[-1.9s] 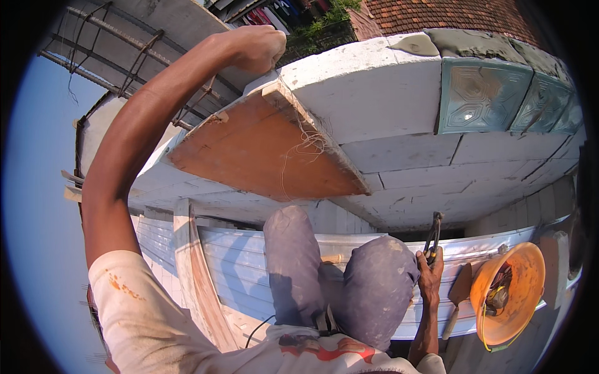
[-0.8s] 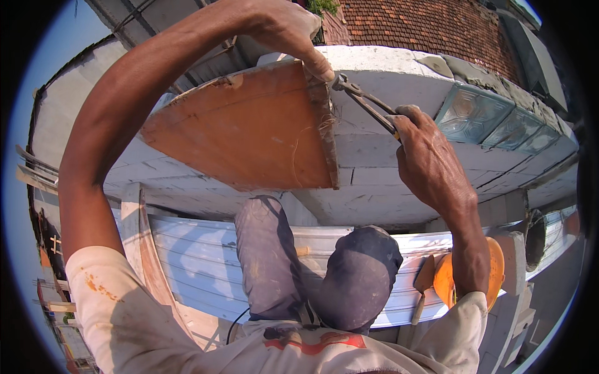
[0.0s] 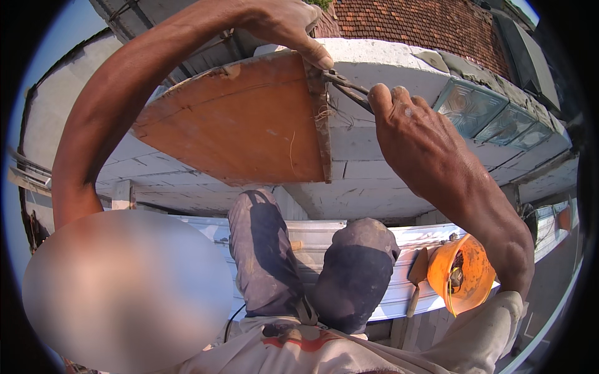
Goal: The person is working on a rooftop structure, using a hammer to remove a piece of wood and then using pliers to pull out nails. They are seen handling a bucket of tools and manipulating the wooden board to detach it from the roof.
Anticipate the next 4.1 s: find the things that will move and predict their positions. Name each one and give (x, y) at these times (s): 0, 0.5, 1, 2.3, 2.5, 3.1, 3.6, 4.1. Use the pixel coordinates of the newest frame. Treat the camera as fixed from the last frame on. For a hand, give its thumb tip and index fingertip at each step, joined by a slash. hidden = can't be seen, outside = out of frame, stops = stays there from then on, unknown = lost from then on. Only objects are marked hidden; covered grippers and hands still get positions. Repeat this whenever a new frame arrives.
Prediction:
black pincer pliers with yellow bands: (356, 93) (364, 120) (363, 115) (352, 122) (347, 123) (366, 124) (368, 121) (361, 120)
left hand: (326, 60)/(290, 26) (324, 63)/(297, 25) (329, 67)/(325, 33) (333, 63)/(324, 41) (328, 62)/(326, 38) (330, 61)/(326, 39) stops
right hand: (394, 120)/(393, 111) (372, 153)/(388, 144) (376, 129)/(380, 144) (360, 145)/(352, 142) (354, 144)/(348, 136) (369, 180)/(378, 154) (388, 138)/(380, 152) (389, 135)/(366, 142)

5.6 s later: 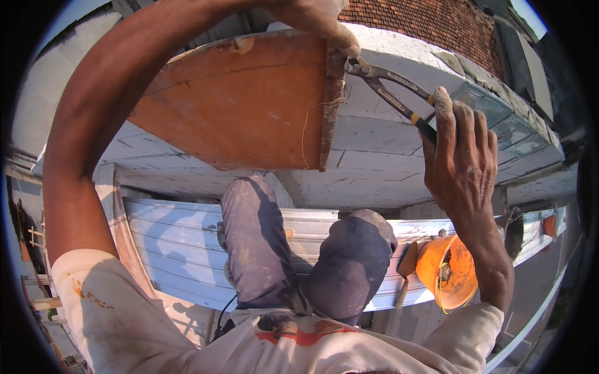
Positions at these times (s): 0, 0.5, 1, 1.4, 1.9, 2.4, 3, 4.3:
black pincer pliers with yellow bands: (401, 95) (377, 116) (394, 99) (390, 109) (387, 133) (361, 189) (353, 204) (350, 208)
left hand: (365, 58)/(345, 28) (361, 67)/(340, 35) (359, 66)/(336, 34) (356, 62)/(333, 32) (359, 49)/(346, 1) (211, 164)/(205, 160) (132, 135)/(131, 128) (158, 43)/(165, 33)
right hand: (427, 133)/(435, 101) (407, 127)/(373, 160) (414, 142)/(428, 111) (417, 129)/(396, 151) (391, 175)/(389, 141) (356, 216)/(363, 191) (350, 217)/(364, 194) (345, 222)/(360, 199)

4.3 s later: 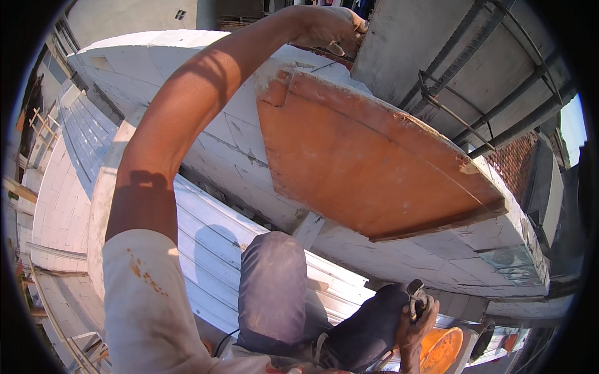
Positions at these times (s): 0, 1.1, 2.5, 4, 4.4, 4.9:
black pincer pliers with yellow bands: (415, 299) (383, 320) (409, 352) (464, 372) (480, 356) (456, 370)
left hand: (343, 42)/(349, 36) (332, 222)/(345, 201) (261, 348)/(277, 313) unknown
right hand: (406, 308)/(425, 295) (396, 317)/(408, 307) outside/(413, 365) outside outside outside

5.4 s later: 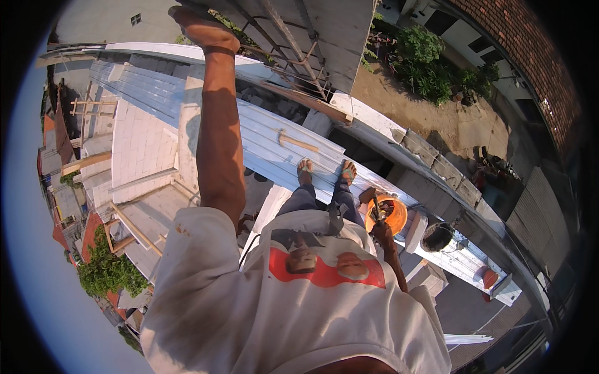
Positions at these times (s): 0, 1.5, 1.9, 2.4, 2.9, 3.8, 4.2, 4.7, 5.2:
black pincer pliers with yellow bands: (377, 210) (375, 203) (376, 201) (377, 200) (379, 200) (380, 212) (377, 199) (351, 168) (322, 159)
left hand: (172, 10)/outside (186, 4)/outside (188, 12)/outside (186, 14)/outside (183, 16)/outside (169, 19)/outside (175, 31)/(190, 17) (281, 75)/(275, 79) (288, 75)/(288, 70)
right hand: (372, 226)/(372, 230) (374, 220)/(374, 222) (376, 220)/(376, 221) (376, 219)/(377, 220) (376, 222)/(377, 223) (372, 227)/(374, 227) (374, 217)/(374, 215) (345, 185)/(345, 181) (314, 174)/(316, 174)

